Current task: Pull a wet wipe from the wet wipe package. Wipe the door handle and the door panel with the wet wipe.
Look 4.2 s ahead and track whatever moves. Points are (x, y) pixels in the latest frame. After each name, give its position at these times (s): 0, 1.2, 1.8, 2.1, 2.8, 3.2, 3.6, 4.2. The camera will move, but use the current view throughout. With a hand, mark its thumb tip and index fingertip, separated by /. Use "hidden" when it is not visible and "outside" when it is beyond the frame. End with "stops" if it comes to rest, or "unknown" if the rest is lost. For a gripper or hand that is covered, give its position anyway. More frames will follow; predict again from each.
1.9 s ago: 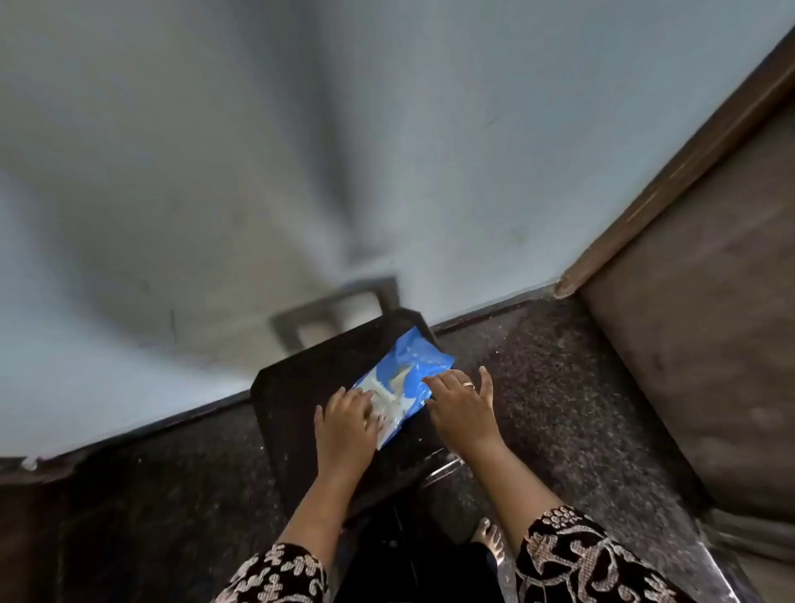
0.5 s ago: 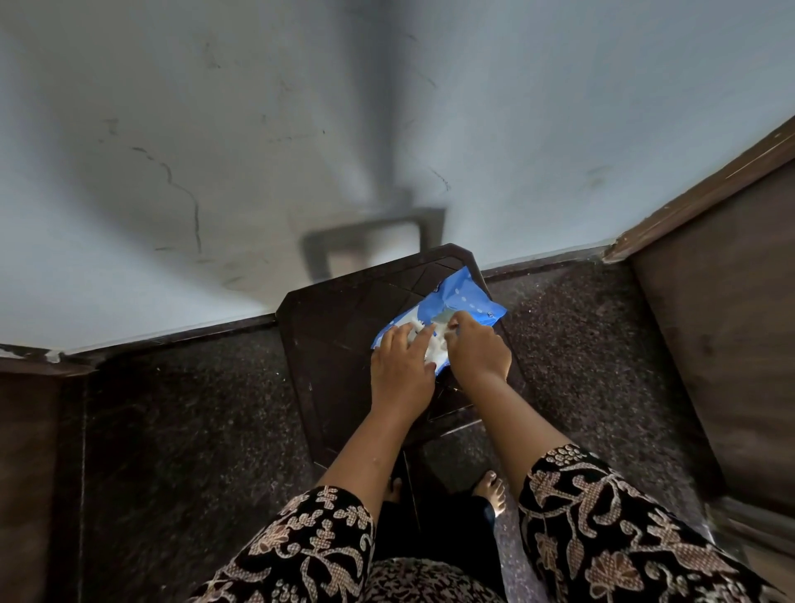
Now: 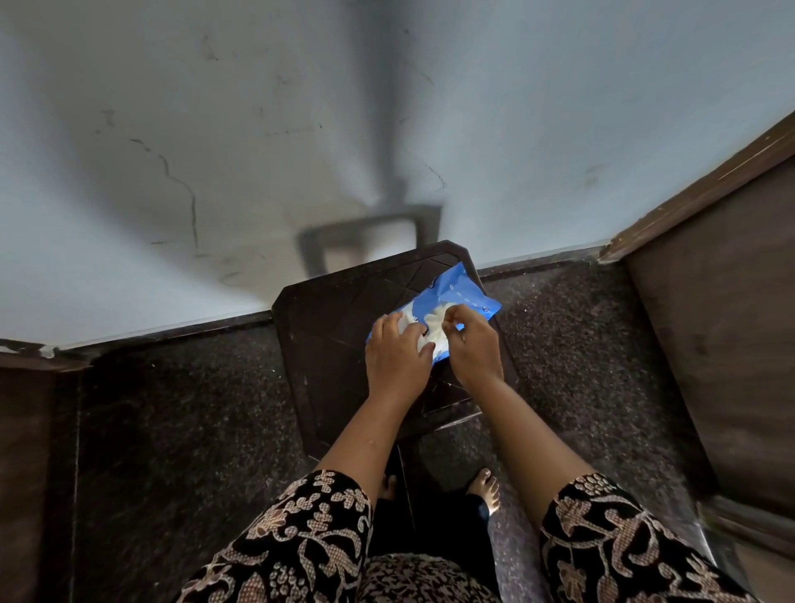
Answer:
white wet wipe: (439, 323) (484, 303) (509, 340) (480, 385) (489, 369) (528, 309) (759, 307) outside
left hand: (430, 342)/(419, 324) (422, 332)/(417, 313) (432, 316)/(437, 300) (419, 315)/(415, 308) (431, 318)/(430, 315) (476, 291)/(483, 295) (781, 260)/(754, 281) outside
right hand: (450, 323)/(443, 323) (532, 293)/(531, 286) (507, 307)/(500, 310) (461, 349)/(443, 323) (475, 319)/(471, 318) (547, 290)/(556, 271) outside unknown

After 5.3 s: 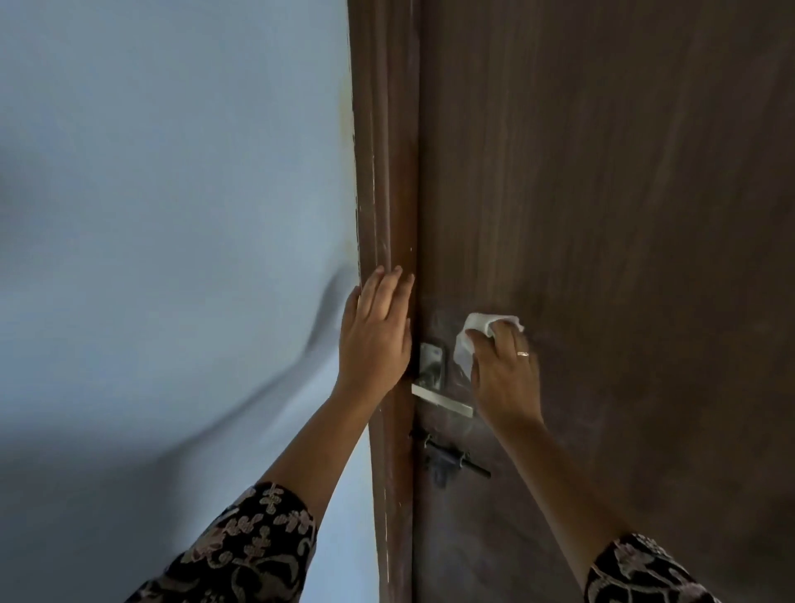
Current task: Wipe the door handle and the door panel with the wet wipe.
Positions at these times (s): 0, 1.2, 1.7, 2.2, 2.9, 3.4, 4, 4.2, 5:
white wet wipe: (481, 338) (421, 361) (426, 355) (423, 360) (434, 357) (430, 362) (418, 356) (414, 355) (407, 386)
left hand: (405, 314)/(405, 276) (412, 299)/(419, 263) stops
right hand: (483, 371)/(475, 337) (432, 368)/(423, 347) (435, 365)/(429, 366) (430, 378)/(424, 365) (443, 373)/(438, 365) (452, 359)/(436, 352) (423, 361)/(418, 357) (424, 395)/(420, 387) (418, 422)/(400, 403)

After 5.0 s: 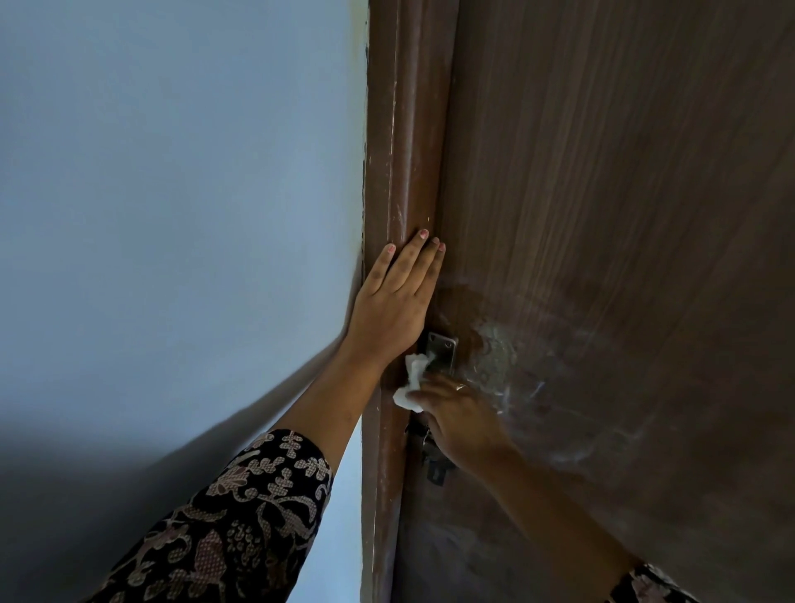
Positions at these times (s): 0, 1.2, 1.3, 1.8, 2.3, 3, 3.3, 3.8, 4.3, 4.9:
white wet wipe: (414, 382) (451, 410) (478, 436) (447, 411) (447, 407) (439, 410) (459, 431) (457, 434) (443, 399) (424, 408)
right hand: (426, 424)/(405, 401) (436, 394)/(455, 386) (450, 394)/(467, 390) (425, 396)/(435, 389) (441, 388)/(434, 381) (446, 400)/(442, 389) (487, 413)/(478, 444) (443, 419)/(455, 414) (423, 422)/(430, 406) (426, 457)/(432, 412)

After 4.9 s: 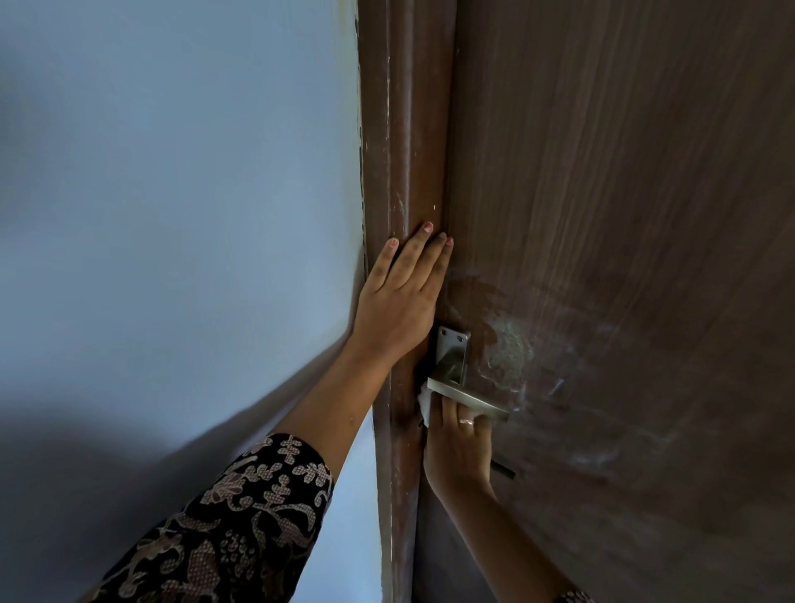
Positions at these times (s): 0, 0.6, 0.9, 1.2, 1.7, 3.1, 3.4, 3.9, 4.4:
white wet wipe: (437, 403) (447, 395) (449, 403) (456, 408) (434, 366) (455, 295) (459, 302) (471, 306) (483, 322)
right hand: (439, 453)/(446, 407) (455, 447)/(453, 403) (461, 461)/(463, 408) (455, 461)/(467, 422) (432, 385)/(443, 361) (482, 312)/(474, 297) (467, 349)/(460, 303) (467, 368)/(478, 309) (491, 370)/(498, 316)

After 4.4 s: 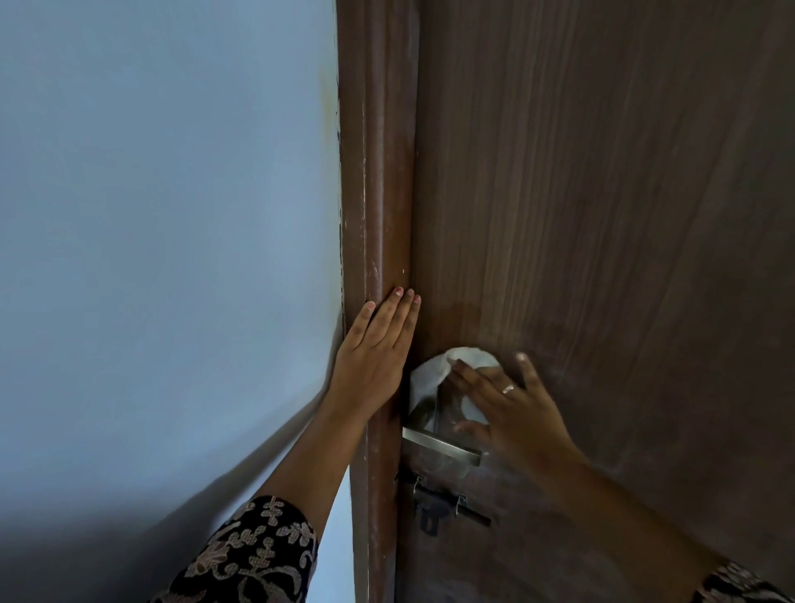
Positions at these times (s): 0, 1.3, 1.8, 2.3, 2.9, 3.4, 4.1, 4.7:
white wet wipe: (451, 374) (484, 374) (499, 395) (489, 332) (490, 342) (470, 387) (441, 410) (457, 447)
left hand: (401, 335)/(408, 295) (392, 328)/(395, 282) (387, 336)/(394, 289) (387, 339)/(392, 293) (386, 344)/(392, 296) (381, 391)/(387, 347) (405, 404)/(396, 366) (429, 426)/(415, 394)
right hand: (462, 420)/(465, 367) (495, 420)/(495, 366) (509, 441)/(510, 395) (510, 342)/(498, 304) (481, 368)/(488, 317) (474, 411)/(457, 370) (440, 465)/(430, 410) (464, 492)/(453, 451)

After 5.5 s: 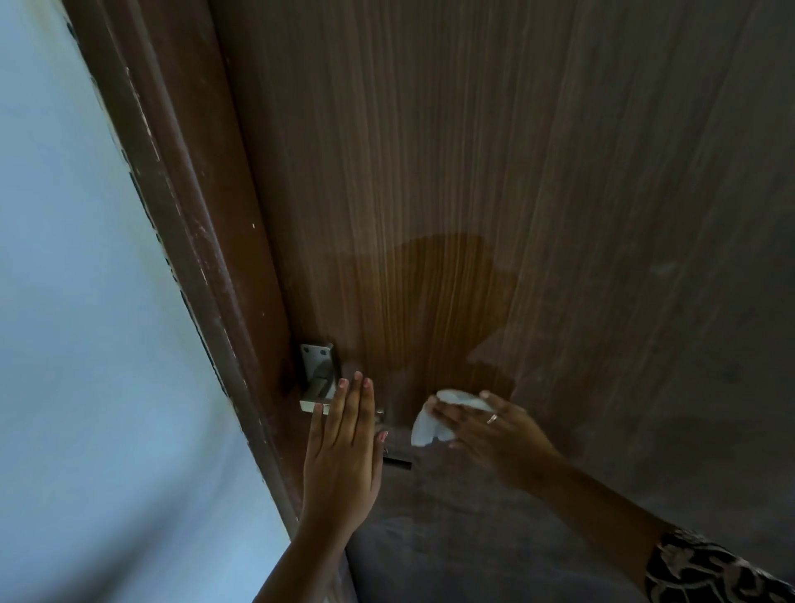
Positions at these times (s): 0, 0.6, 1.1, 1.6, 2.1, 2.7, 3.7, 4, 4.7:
white wet wipe: (443, 414) (433, 385) (427, 385) (409, 432) (334, 440) (353, 439) (396, 429) (404, 450) (462, 424)
left hand: (384, 424)/(363, 383) (373, 416)/(346, 377) (362, 425)/(337, 389) (317, 466)/(295, 433) (298, 504)/(282, 460) (304, 508)/(286, 463) (340, 493)/(318, 447) (372, 491)/(356, 438) (411, 473)/(398, 421)
right hand: (454, 434)/(433, 396) (436, 409)/(427, 364) (430, 407)/(422, 362) (425, 465)/(397, 423) (341, 467)/(317, 417) (365, 487)/(345, 436) (408, 479)/(389, 429) (423, 497)/(395, 446) (465, 457)/(451, 406)

